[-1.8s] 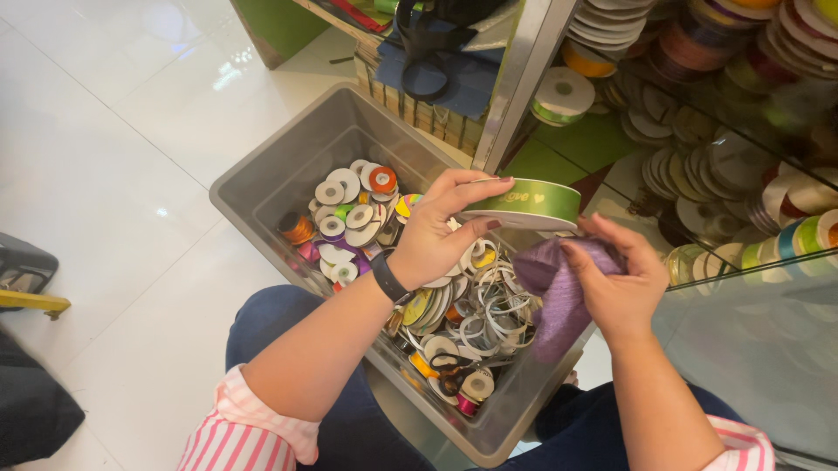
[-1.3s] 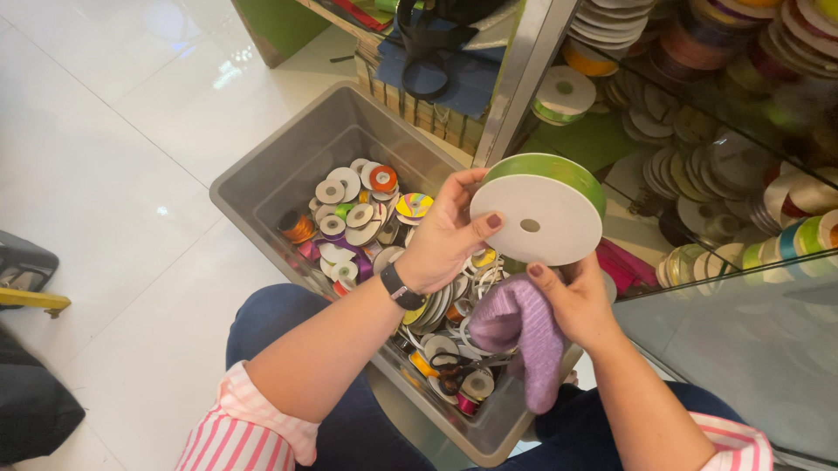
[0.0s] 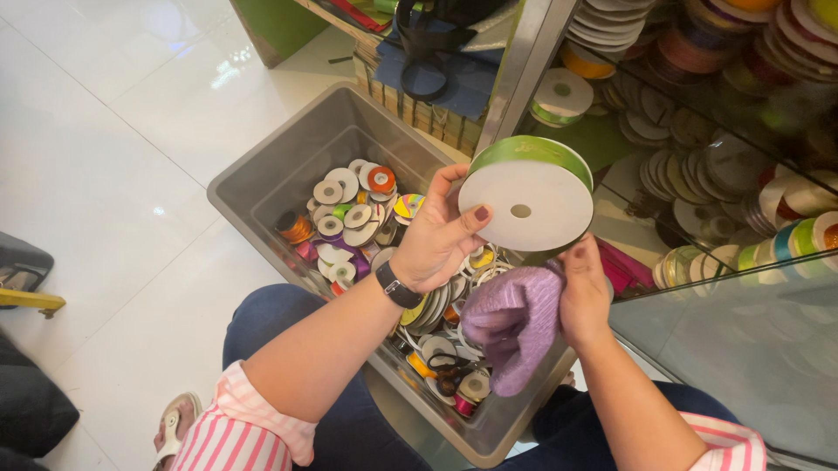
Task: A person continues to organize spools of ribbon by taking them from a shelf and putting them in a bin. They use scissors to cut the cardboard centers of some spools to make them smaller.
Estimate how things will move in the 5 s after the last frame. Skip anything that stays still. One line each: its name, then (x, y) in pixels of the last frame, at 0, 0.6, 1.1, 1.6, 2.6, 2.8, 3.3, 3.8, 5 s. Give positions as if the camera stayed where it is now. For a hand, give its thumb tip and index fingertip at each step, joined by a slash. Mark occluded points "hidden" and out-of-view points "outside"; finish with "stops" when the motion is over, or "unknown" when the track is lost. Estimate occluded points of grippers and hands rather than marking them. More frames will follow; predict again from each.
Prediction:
large spool of wide green printed ribbon: (526, 195) (529, 203) (527, 195) (523, 198) (673, 175) (683, 173) (681, 179) (742, 136) hidden
purple cloth: (513, 323) (517, 330) (528, 314) (508, 318) (461, 254) (467, 272) (469, 270) (467, 270) (427, 199)
left hand: (487, 216)/(475, 179) (488, 218)/(483, 189) (491, 213)/(478, 186) (526, 248)/(498, 205) (458, 273)/(478, 216) (465, 279)/(484, 222) (465, 280)/(486, 230) (462, 282)/(485, 235) (401, 196)/(419, 151)
right hand: (586, 256)/(560, 234) (556, 257)/(557, 241) (559, 252)/(564, 247) (540, 257)/(582, 212) (707, 184)/(717, 181) (705, 183)/(713, 187) (641, 209)/(638, 182) (691, 164)/(698, 154) (459, 342)/(447, 317)

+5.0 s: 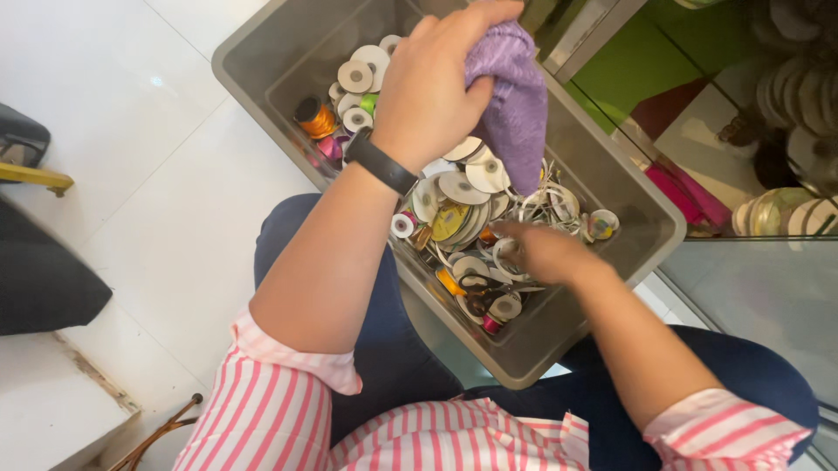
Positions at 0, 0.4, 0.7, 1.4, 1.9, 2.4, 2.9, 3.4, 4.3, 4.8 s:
purple cloth: (512, 94) (484, 64) (479, 70) (610, 166) (523, 283) (508, 283) (530, 264) (589, 182) (506, 271) (582, 255)
white spool of wide lavender ribbon: hidden hidden hidden hidden hidden hidden hidden (553, 152) (584, 108) (623, 164)
left hand: (475, 87)/(516, 16) (465, 76)/(485, 18) (461, 73)/outside (513, 109)/(519, 67) (420, 157)/(418, 146) (415, 157)/(416, 148) (441, 174)/(446, 140) (524, 197)/(590, 116) (576, 172)/(578, 67) (603, 261)/(601, 120)
right hand: (503, 265)/(491, 236) (518, 321)/(519, 318) (491, 316)/(511, 311) (598, 220)/(622, 201) (553, 312)/(550, 296) (539, 312)/(532, 296) (543, 296)/(525, 278) (574, 199)/(591, 181) (557, 214)/(558, 232) (629, 194)/(592, 168)

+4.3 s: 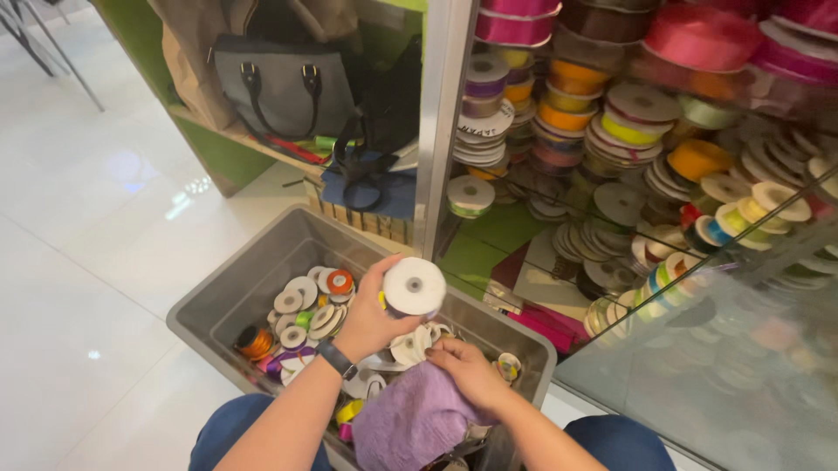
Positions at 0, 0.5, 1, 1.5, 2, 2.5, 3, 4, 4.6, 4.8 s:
purple cloth: (410, 419) (454, 384) (411, 349) (439, 374) (441, 393) (422, 313) (389, 289) (365, 290) (394, 336) (405, 343)
white spool of wide lavender ribbon: (412, 288) (453, 313) (539, 250) (498, 193) hidden hidden hidden hidden hidden hidden
white cardboard ring: hidden hidden hidden hidden hidden hidden hidden hidden (471, 321) (476, 304)
left hand: (423, 326)/(401, 268) (460, 381)/(430, 291) (408, 358)/(419, 343) (421, 369)/(436, 361) (419, 381)/(438, 382) (404, 323)/(409, 317) (396, 278)/(386, 266) (375, 281)/(358, 265) (427, 318)/(407, 291) (435, 334)/(424, 312)
right hand: (433, 360)/(439, 374) (464, 331)/(445, 322) (553, 269)/(555, 271) (500, 196)/(512, 205) (483, 178)/(489, 180) (460, 273)/(454, 253) (421, 338)/(407, 325) (376, 387)/(375, 384) (494, 322)/(487, 318) (489, 322)/(487, 306)

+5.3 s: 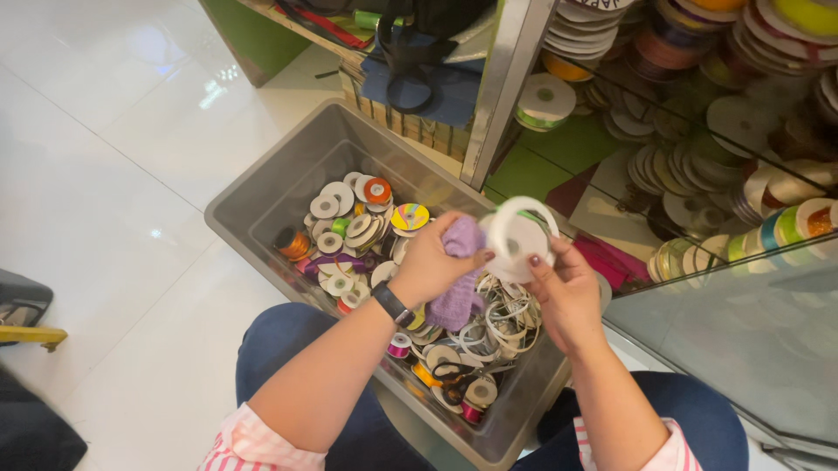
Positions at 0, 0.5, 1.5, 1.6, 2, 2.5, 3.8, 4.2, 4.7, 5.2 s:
purple cloth: (458, 272) (436, 263) (435, 300) (438, 303) (472, 265) (418, 264) (466, 307) (466, 304) (472, 309) (465, 295)
thin white spool of narrow green ribbon: (513, 247) (555, 250) (536, 266) (583, 233) (535, 234) (520, 241) (502, 243) (501, 240) (556, 201) (684, 35)
white cardboard ring: (522, 233) (547, 253) (500, 289) (499, 282) hidden hidden hidden hidden hidden hidden
left hand: (492, 263)/(479, 230) (481, 260)/(466, 224) (481, 271)/(471, 256) (488, 278)/(477, 259) (485, 268)/(478, 236) (477, 258)/(479, 226) (491, 263)/(483, 254) (493, 260)/(485, 256) (499, 258)/(499, 230) (491, 246)/(495, 228)
right hand: (533, 263)/(543, 244) (551, 267)/(559, 259) (554, 272)/(550, 265) (595, 249)/(597, 235) (540, 262)/(553, 242) (529, 265)/(544, 243) (552, 258)/(585, 225) (545, 268)/(559, 241) (588, 226)/(619, 191) (663, 77)/(692, 70)

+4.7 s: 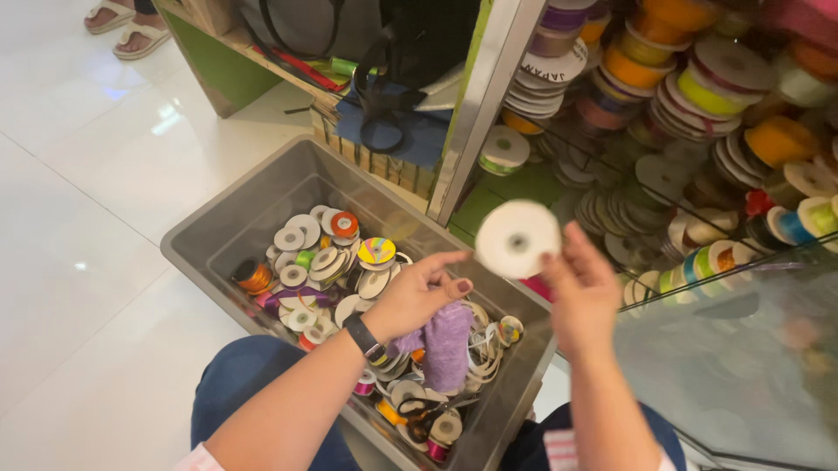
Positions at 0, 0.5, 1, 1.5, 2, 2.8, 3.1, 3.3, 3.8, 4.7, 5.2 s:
purple cloth: (444, 343) (437, 329) (435, 317) (441, 280) (424, 277) (411, 265) (412, 265) (416, 265) (421, 262) (423, 349) (415, 290)
thin white spool of narrow green ribbon: (517, 241) (613, 108) (596, 113) stops
white spool of grey-mauve ribbon: hidden hidden hidden hidden hidden hidden hidden hidden (453, 310) (471, 285) (515, 201)
left hand: (469, 293)/(468, 267) (461, 282)/(464, 265) (447, 270)/(452, 259) (465, 292)/(458, 265) (447, 289)/(441, 247) (423, 279)/(419, 243) (426, 282)/(420, 246) (427, 280)/(423, 246) (446, 274)/(426, 236) (450, 273)/(462, 275) (420, 234)/(430, 249)
right hand: (546, 263)/(570, 233) (600, 139)/(622, 135) (580, 162)/(588, 145) (442, 316)/(455, 291) (439, 309)/(439, 276) (436, 410)/(426, 390) (427, 416)/(425, 404) (425, 411)/(421, 409) (462, 327)/(472, 297) (492, 302)/(503, 274) (529, 221)/(539, 219)

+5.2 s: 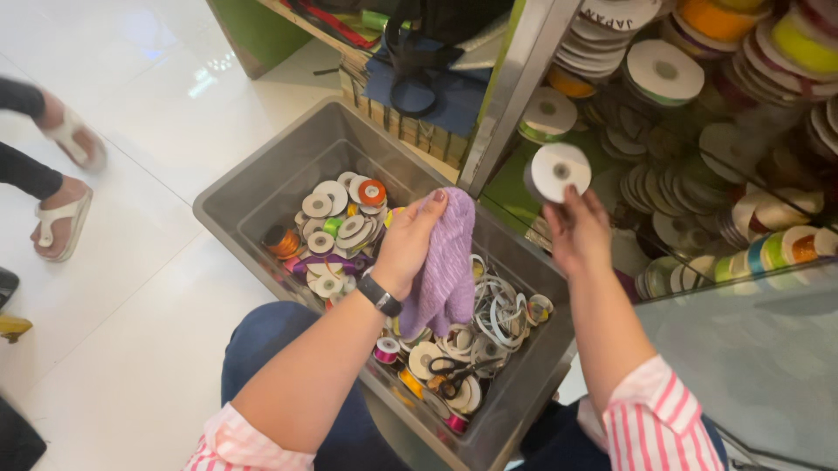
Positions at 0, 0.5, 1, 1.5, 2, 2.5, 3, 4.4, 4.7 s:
purple cloth: (444, 262) (438, 248) (399, 208) (427, 224) (423, 209) (429, 212) (432, 212) (452, 228) (477, 249)
white spool of grey-mauve ribbon: (558, 173) (554, 96) hidden hidden hidden hidden hidden (551, 110) (551, 110)
ribbon spool with yellow Classic label: (408, 318) (408, 318) (408, 318) (408, 318) (408, 318) (408, 318) (406, 319) (485, 265) (496, 258)
left hand: (453, 203)/(463, 219) (442, 192)/(454, 204) (414, 181)/(384, 173) (432, 232)/(426, 211) (431, 223)/(423, 205) (433, 228)/(428, 206) (436, 229)/(431, 204) (478, 243)/(461, 219) (487, 259)/(487, 239)
right hand: (571, 195)/(582, 194) (555, 121)/(574, 122) (519, 321)/(505, 273) (471, 377)/(458, 365) (501, 365)/(495, 339) (455, 351)/(451, 345) (409, 345)/(419, 326) (509, 286)/(525, 273) (516, 283)/(548, 287)

